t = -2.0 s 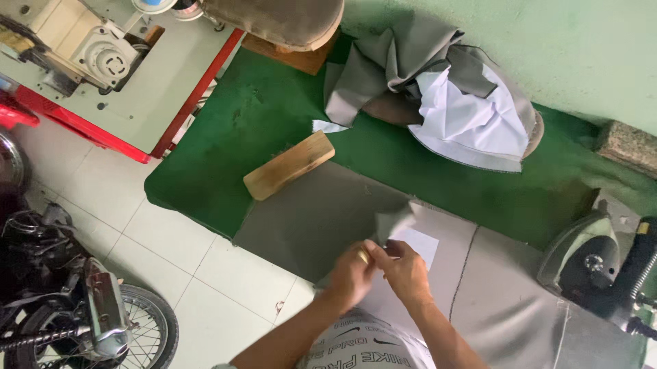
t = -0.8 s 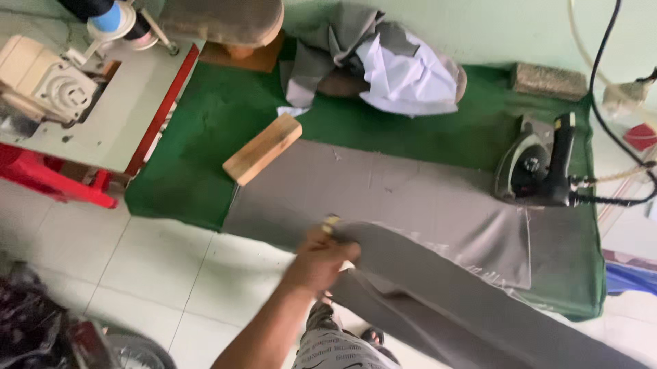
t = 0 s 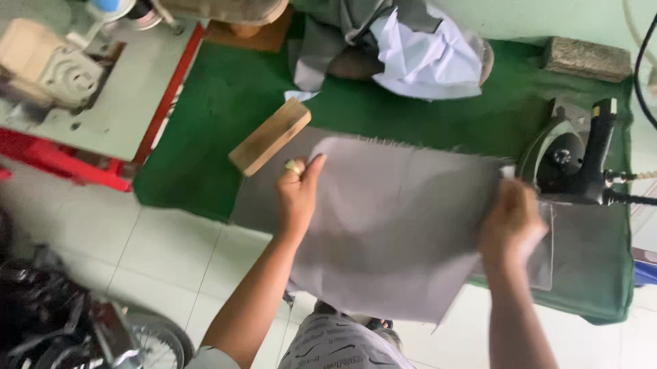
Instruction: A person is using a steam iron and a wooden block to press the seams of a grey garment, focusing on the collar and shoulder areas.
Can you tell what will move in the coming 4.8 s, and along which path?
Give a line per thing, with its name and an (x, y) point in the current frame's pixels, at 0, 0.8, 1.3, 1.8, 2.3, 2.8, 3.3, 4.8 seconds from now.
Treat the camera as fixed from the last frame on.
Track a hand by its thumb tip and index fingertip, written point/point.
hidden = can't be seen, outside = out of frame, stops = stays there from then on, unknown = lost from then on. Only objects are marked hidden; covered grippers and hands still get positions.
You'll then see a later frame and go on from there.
small grey fabric panel: (395, 225) (380, 200) stops
steam iron: (568, 159) (568, 159) (563, 165) (450, 219) (426, 175) (412, 201) (411, 182) (398, 181)
left hand: (320, 165)/(306, 189) (366, 201)/(368, 173) (390, 216)/(372, 184) (376, 187)/(367, 163) (368, 184)/(357, 157) (362, 179)/(351, 153) (358, 171)/(342, 151) (352, 176)/(341, 154)
right hand: (509, 190)/(505, 190) (368, 201)/(385, 177) (585, 114)/(568, 132) (428, 202)/(450, 209) (417, 151)/(439, 161) (398, 183)/(419, 190) (391, 171)/(408, 169) (377, 176)/(395, 170)

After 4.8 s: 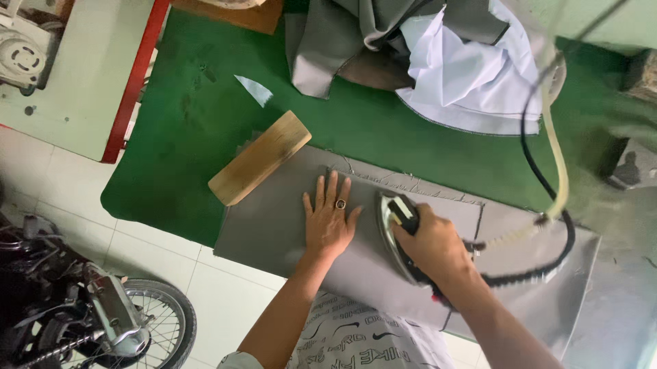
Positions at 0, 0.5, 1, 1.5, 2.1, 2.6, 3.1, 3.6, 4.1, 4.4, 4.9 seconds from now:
steam iron: (416, 246) (398, 203) (406, 233) (386, 259) (384, 231) (378, 220) (414, 268) (451, 234) (448, 238) (439, 272) (430, 270)
left hand: (360, 213)/(348, 184) (352, 227)/(335, 200) (354, 226)/(338, 201) (346, 224)/(337, 195) (338, 228)/(331, 197) (325, 219)/(315, 191) (356, 221)/(345, 192) (362, 222)/(349, 195) (368, 213)/(358, 183) (365, 214)/(357, 182) (364, 211)/(352, 179)
right hand: (391, 234)/(413, 221) (371, 205)/(380, 185) (379, 224)/(395, 209) (351, 244)/(373, 242) (359, 188)/(380, 197) (353, 175)/(375, 187) (391, 244)/(408, 238) (437, 204)/(460, 203) (435, 206)/(460, 206) (422, 238)/(447, 239) (415, 242)/(436, 236)

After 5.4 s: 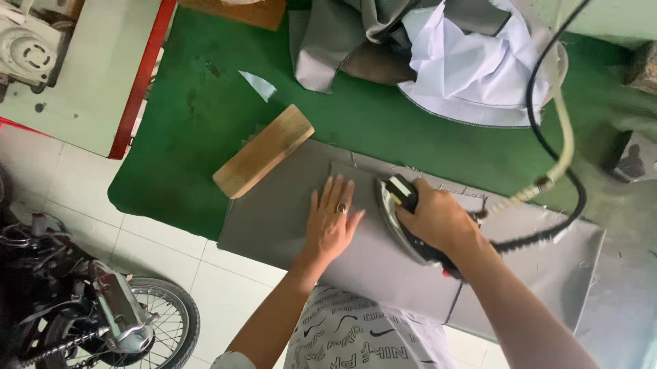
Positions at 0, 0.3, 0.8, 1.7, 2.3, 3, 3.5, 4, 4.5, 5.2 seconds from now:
steam iron: (421, 223) (410, 209) (383, 237) (365, 231) (387, 241) (403, 227) (418, 198) (505, 245) (524, 277) (536, 274)
wooden block: (264, 151) (264, 151) (264, 151) (264, 151) (264, 151) (259, 159) (388, 267) (382, 215) (401, 253) (412, 179)
left hand: (364, 218)/(352, 188) (363, 259)/(344, 225) (339, 269)/(316, 241) (346, 278)/(324, 245) (334, 270)/(324, 244) (280, 173)/(262, 142) (392, 298)/(424, 277) (395, 240)/(414, 214) (408, 283)/(432, 259) (427, 205)/(442, 170)
right hand: (398, 215)/(411, 200) (382, 208)/(393, 193) (344, 248)/(354, 233) (330, 234)/(351, 230) (356, 243)/(372, 231) (383, 236)/(393, 224) (398, 197)/(406, 188) (492, 234)/(503, 223) (513, 264)/(528, 261) (529, 255)/(544, 262)

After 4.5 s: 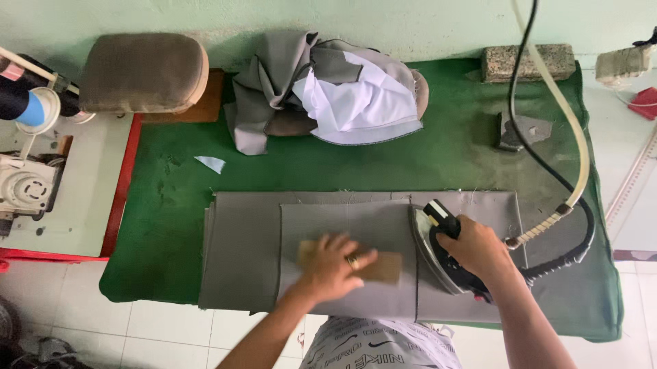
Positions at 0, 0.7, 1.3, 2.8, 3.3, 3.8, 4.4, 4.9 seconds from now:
steam iron: (454, 251) (465, 244) (448, 254) (344, 230) (422, 240) (461, 264) (518, 157) (530, 98)
wooden block: (350, 262) (342, 200) (316, 251) (320, 313) (327, 262) (350, 215) (361, 216) (361, 207)
left hand: (363, 287)/(377, 259) (363, 217)/(363, 185) (343, 264)/(342, 232) (343, 329)/(357, 312) (348, 286)/(361, 255) (369, 236)/(376, 206) (379, 227)/(370, 197) (374, 226)/(367, 194)
right hand: (438, 242)/(456, 237) (448, 230)/(466, 233) (432, 244)/(446, 242) (319, 235)/(326, 230) (406, 233)/(417, 230) (443, 259)/(462, 257) (551, 116)/(545, 144) (550, 48)/(543, 78)

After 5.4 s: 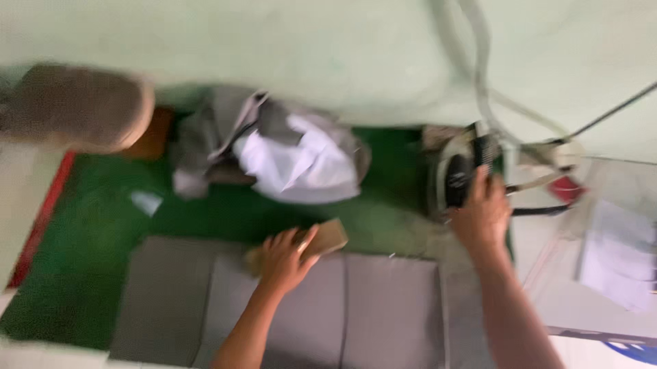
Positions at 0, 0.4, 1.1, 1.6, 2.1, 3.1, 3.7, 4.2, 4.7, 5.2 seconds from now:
steam iron: (464, 179) (450, 190) stops
wooden block: (297, 247) (273, 270) (278, 273) (275, 308) (258, 325) (300, 284) (259, 344) (312, 300) (289, 342) (288, 257)
left hand: (316, 263)/(316, 233) (292, 291)/(295, 259) (244, 320)/(219, 290) (221, 326)/(198, 305) (232, 338)/(216, 306) (247, 330)/(228, 306) (190, 327)/(172, 307) (257, 326)/(240, 297) (224, 320)/(210, 299) (249, 323)/(229, 299)
right hand: (453, 218)/(485, 171) (421, 217)/(475, 176) (281, 302)/(283, 261) (281, 339)/(286, 301) (262, 361)/(251, 332) (273, 304)/(276, 268) (244, 359)/(232, 329) (290, 298)/(310, 268) outside/(262, 332) (272, 278)/(260, 250)

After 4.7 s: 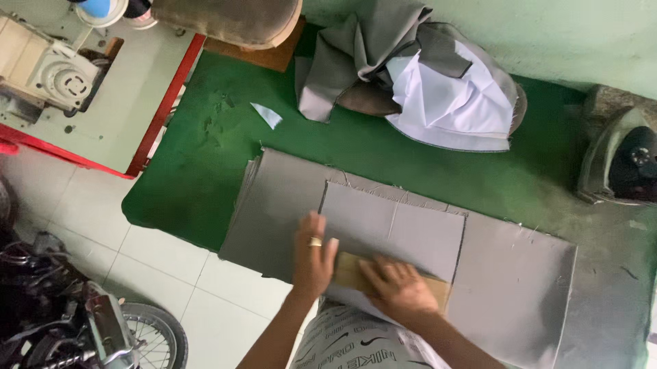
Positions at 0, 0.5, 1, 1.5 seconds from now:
wooden block: (390, 282) (403, 199) (336, 210) (352, 225)
left hand: (333, 245)/(323, 223) (350, 255)/(335, 228) (307, 267)/(285, 246) (327, 252)/(305, 228)
right hand: (366, 302)/(364, 266) (379, 217)/(375, 187) (310, 224)/(308, 193) (331, 234)/(320, 217)

